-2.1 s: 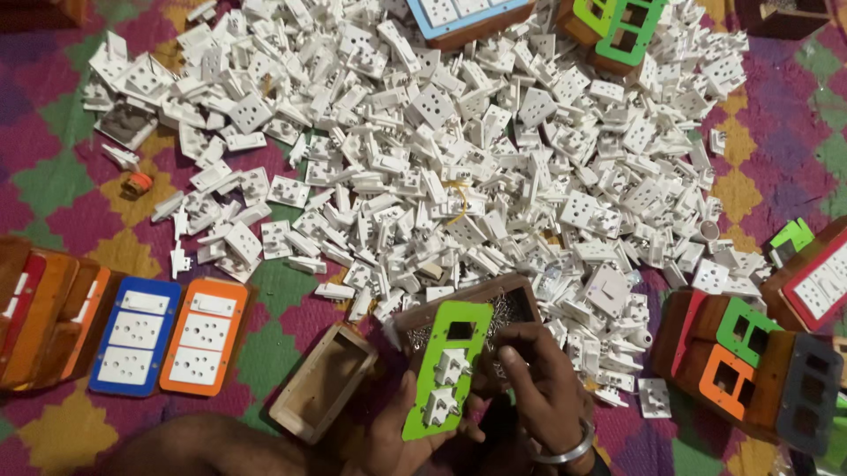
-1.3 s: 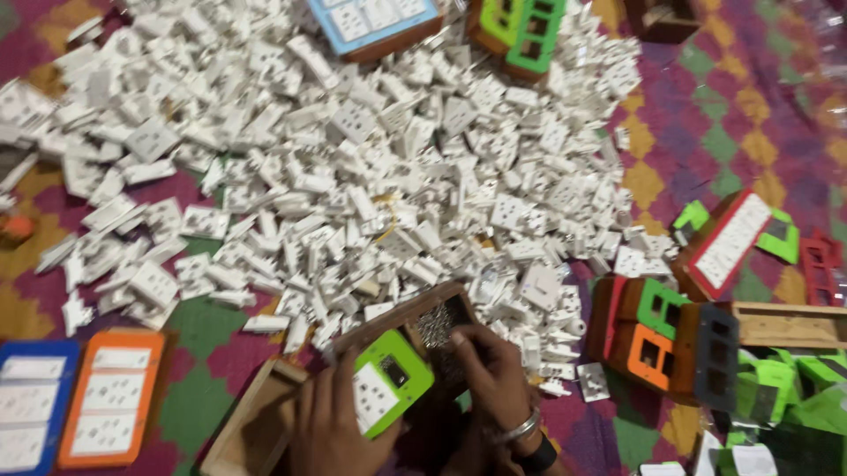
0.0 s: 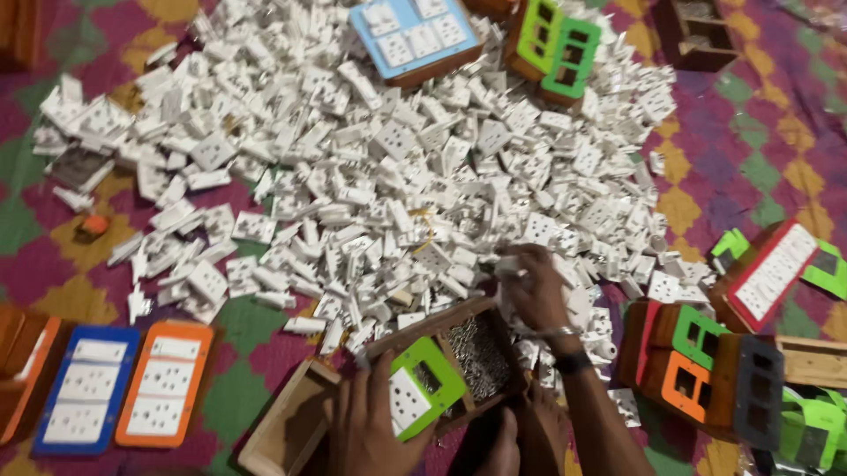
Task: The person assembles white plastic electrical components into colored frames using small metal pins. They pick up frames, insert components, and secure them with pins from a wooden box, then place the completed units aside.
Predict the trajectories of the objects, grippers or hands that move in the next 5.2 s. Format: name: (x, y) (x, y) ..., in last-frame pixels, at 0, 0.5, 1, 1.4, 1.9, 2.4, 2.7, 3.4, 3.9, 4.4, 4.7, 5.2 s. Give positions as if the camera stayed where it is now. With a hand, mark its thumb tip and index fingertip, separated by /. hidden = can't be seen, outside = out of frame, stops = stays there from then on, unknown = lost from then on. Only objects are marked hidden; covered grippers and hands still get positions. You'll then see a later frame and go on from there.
lime green faceplate with sockets: (412, 394) (421, 397) (420, 400) (400, 388) (408, 389) (422, 396) (425, 396) (404, 386) (423, 390) (442, 404) (452, 414) (436, 402)
white rocker switch: (508, 267) (463, 375) (444, 380) (415, 367) (423, 370) (438, 378) (439, 377) (418, 366) (436, 374) (462, 389) (475, 403) (452, 382)
left hand: (430, 421)/(386, 343) (428, 421)/(401, 356) (435, 420)/(404, 357) (421, 406)/(370, 347) (428, 413)/(379, 344) (435, 416)/(396, 356) (437, 415)/(399, 356) (422, 403)/(372, 343) (438, 412)/(390, 353) (445, 431)/(429, 365) (464, 436)/(435, 371) (450, 445)/(459, 403)
right hand: (493, 268)/(494, 251) (472, 394)/(466, 363) (461, 387)/(472, 378) (475, 363)/(472, 356) (481, 369)/(477, 361) (480, 390)/(484, 387) (468, 403)/(461, 395) (481, 364)/(485, 352) (491, 368)/(493, 357) (469, 386)/(471, 379) (470, 379)/(477, 360) (486, 367)/(472, 359)

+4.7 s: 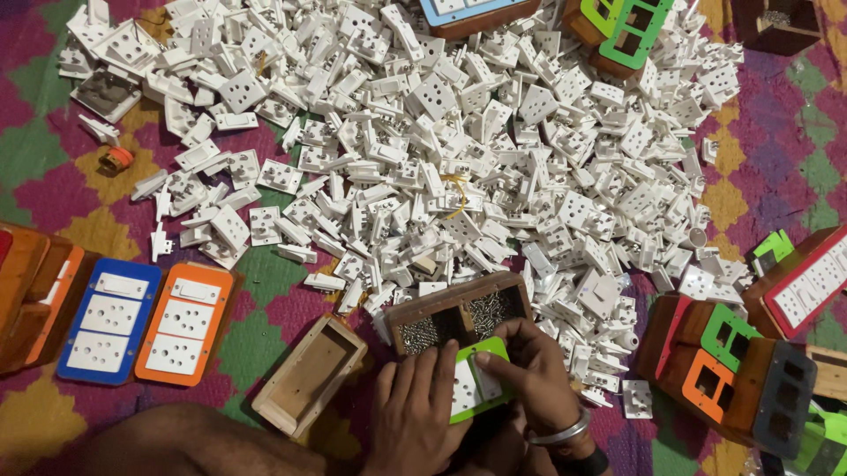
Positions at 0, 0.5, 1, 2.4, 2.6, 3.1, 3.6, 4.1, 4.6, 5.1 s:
lime green faceplate with sockets: (461, 385) (447, 372) (383, 348) (419, 374) (422, 375) (409, 364) (405, 357) (414, 362) (441, 388) (442, 389)
white rocker switch: (484, 377) (464, 354) (392, 308) (433, 332) (437, 335) (417, 322) (414, 314) (430, 325) hidden hidden
left hand: (470, 407)/(448, 341) (457, 414)/(471, 375) (353, 347)/(386, 320) (388, 360)/(427, 346) (394, 362)/(433, 350) (374, 351)/(413, 332) (374, 350)/(409, 331) (402, 360)/(410, 312) (443, 390)/(452, 351) (447, 392)/(454, 353)
right hand: (482, 353)/(491, 335) (500, 343)/(485, 333) (432, 392)/(434, 384) (457, 339)/(459, 333) (454, 343)/(465, 336) (455, 381)/(447, 337) (451, 369)/(455, 361) (454, 371)/(454, 363) (479, 356)/(472, 350) (475, 357)/(473, 353)

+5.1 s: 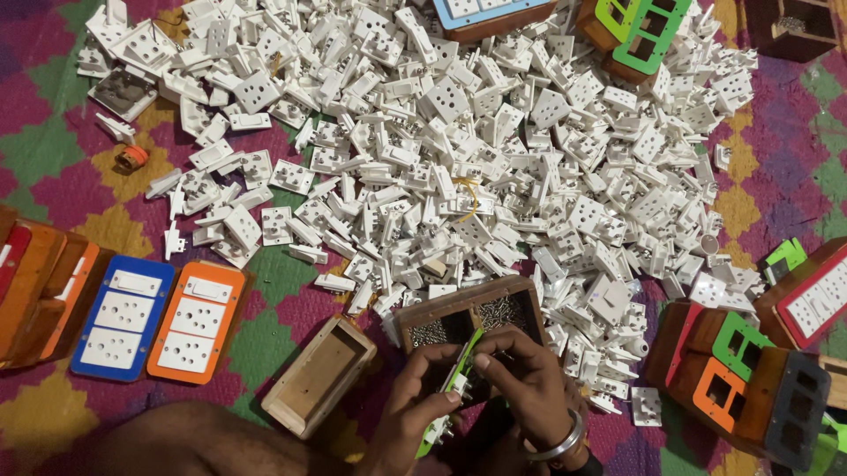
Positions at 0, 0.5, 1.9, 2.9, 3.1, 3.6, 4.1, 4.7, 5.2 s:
lime green faceplate with sockets: (450, 393) (457, 394) (286, 295) hidden hidden (152, 292) stops
white rocker switch: hidden hidden (301, 293) hidden hidden hidden (190, 297) stops
dark grey faceplate: (798, 407) (798, 407) (798, 407) (798, 407) (792, 400) (567, 368) (314, 359) (335, 365) (424, 369)
brown wooden switchboard box: (764, 397) (764, 397) (764, 397) (764, 397) (703, 383) (542, 348) (300, 340) (320, 374) (318, 373)
left hand: (454, 396)/(461, 356) (461, 403)/(469, 365) (302, 322)/(302, 253) (428, 350)/(425, 303) (506, 374)/(540, 354) (450, 362)/(457, 337) (314, 343)/(306, 302) (335, 388)/(321, 314) (345, 340)/(372, 317)
right hand: (483, 361)/(480, 356) (485, 355)/(490, 356) (483, 329)/(489, 332) (572, 332)/(607, 320) (685, 342)/(780, 360) (523, 399)/(580, 342) (417, 443)/(406, 380) (427, 407)/(428, 362) (460, 337)/(454, 331)

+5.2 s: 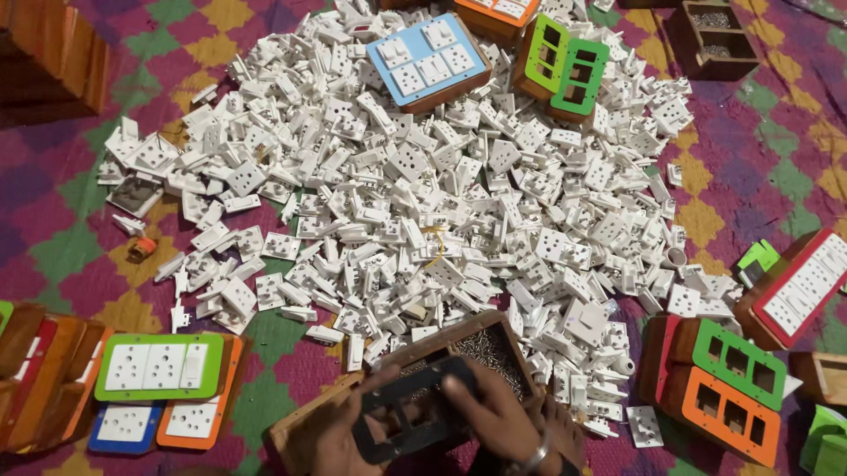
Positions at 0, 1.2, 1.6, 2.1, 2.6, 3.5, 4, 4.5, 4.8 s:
dark grey faceplate: (416, 409) (417, 368) (382, 366) (419, 375) (432, 374) (419, 376) (446, 385) (442, 383) (433, 371)
white square socket: hidden (416, 396) (368, 393) (409, 394) (424, 395) (410, 397) (434, 405) (440, 417) (414, 395)
left hand: (344, 391)/(371, 366) (392, 389)/(402, 346) (365, 377)/(366, 341) (395, 371)/(406, 341) (414, 375)/(424, 344) (397, 378)/(407, 347) (416, 390)/(440, 357) (432, 398)/(453, 363) (396, 384)/(424, 347)
right hand: (455, 374)/(450, 370) (427, 415)/(431, 438) (480, 372)/(489, 368) (491, 372)/(493, 368) (441, 419)/(446, 410) (497, 368)/(496, 359) (469, 402)/(463, 395) (445, 401)/(452, 392) (478, 381)/(498, 354)

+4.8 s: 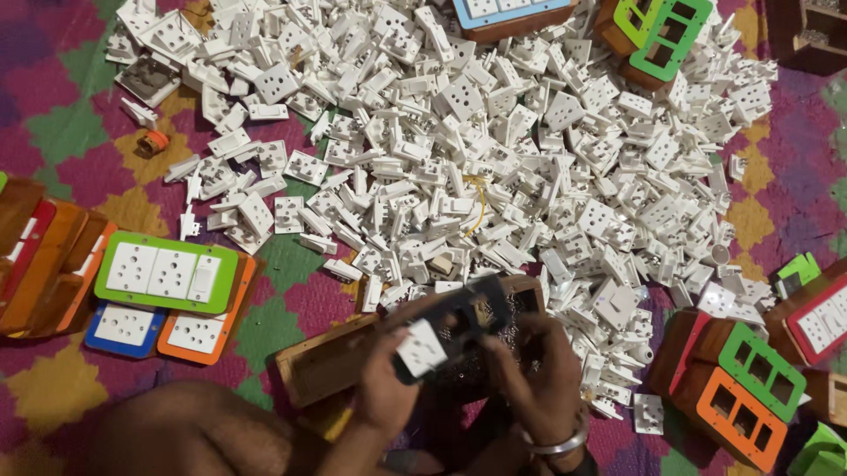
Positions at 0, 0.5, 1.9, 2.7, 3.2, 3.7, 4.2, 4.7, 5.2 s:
dark grey faceplate: (450, 328) (486, 336) (445, 294) (439, 295) (428, 290) (418, 284) (436, 287) (478, 315) (475, 312)
white square socket: (421, 348) (465, 345) (428, 329) (427, 328) (417, 319) (409, 312) (423, 316) (456, 348) (461, 349)
left hand: (405, 334)/(438, 302) (451, 389)/(468, 354) (420, 342)/(409, 312) (419, 346)/(414, 319) (408, 333)/(408, 315) (402, 329)/(399, 309) (416, 331)/(413, 305) (450, 362)/(446, 327) (450, 363)/(448, 324)
right hand: (486, 345)/(511, 322) (543, 327)/(537, 295) (458, 344)/(454, 341) (444, 339)/(454, 332) (439, 378)/(447, 334) (441, 374)/(457, 374) (450, 374)/(448, 368) (471, 348)/(469, 336) (470, 345)/(472, 336)

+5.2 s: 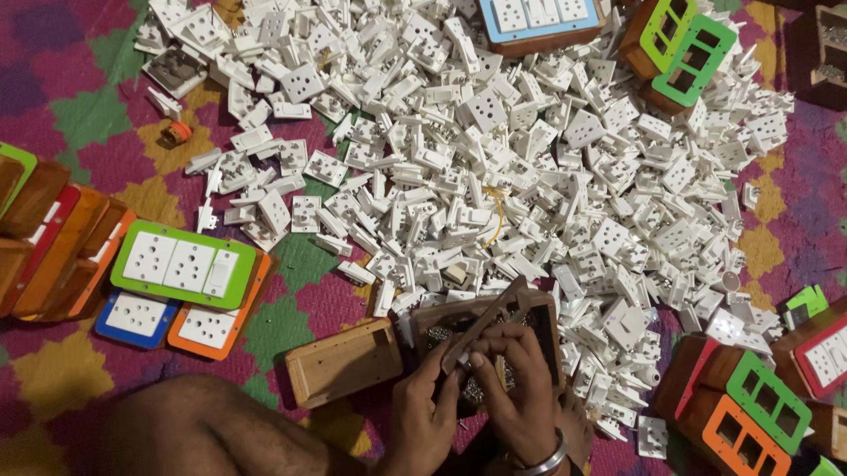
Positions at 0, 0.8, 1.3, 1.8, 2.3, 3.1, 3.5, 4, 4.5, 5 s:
dark grey faceplate: (483, 324) (491, 336) (459, 354) (399, 339) (443, 344) (449, 344) (446, 342) (460, 348) stops
white square socket: (467, 360) (474, 362) (435, 379) (382, 368) (423, 375) hidden hidden hidden hidden hidden
white square socket: hidden hidden hidden hidden (501, 361) (448, 349) (445, 345) (463, 348) (465, 351) (470, 351)
left hand: (455, 373)/(454, 334) (455, 386)/(460, 345) (440, 406)/(431, 318) (416, 371)/(380, 294) (440, 384)/(418, 309) (437, 381)/(424, 311) (454, 372)/(424, 305) (466, 379)/(441, 309) (456, 387)/(445, 312) (450, 384)/(448, 315)
right hand: (477, 357)/(478, 348) (484, 354)/(502, 340) (479, 363)/(474, 351) (552, 267)/(576, 258) (496, 368)/(513, 337) (446, 386)/(455, 368) (519, 357)/(520, 348) (540, 356)/(538, 367) (487, 381)/(478, 370) (491, 375)/(484, 367)

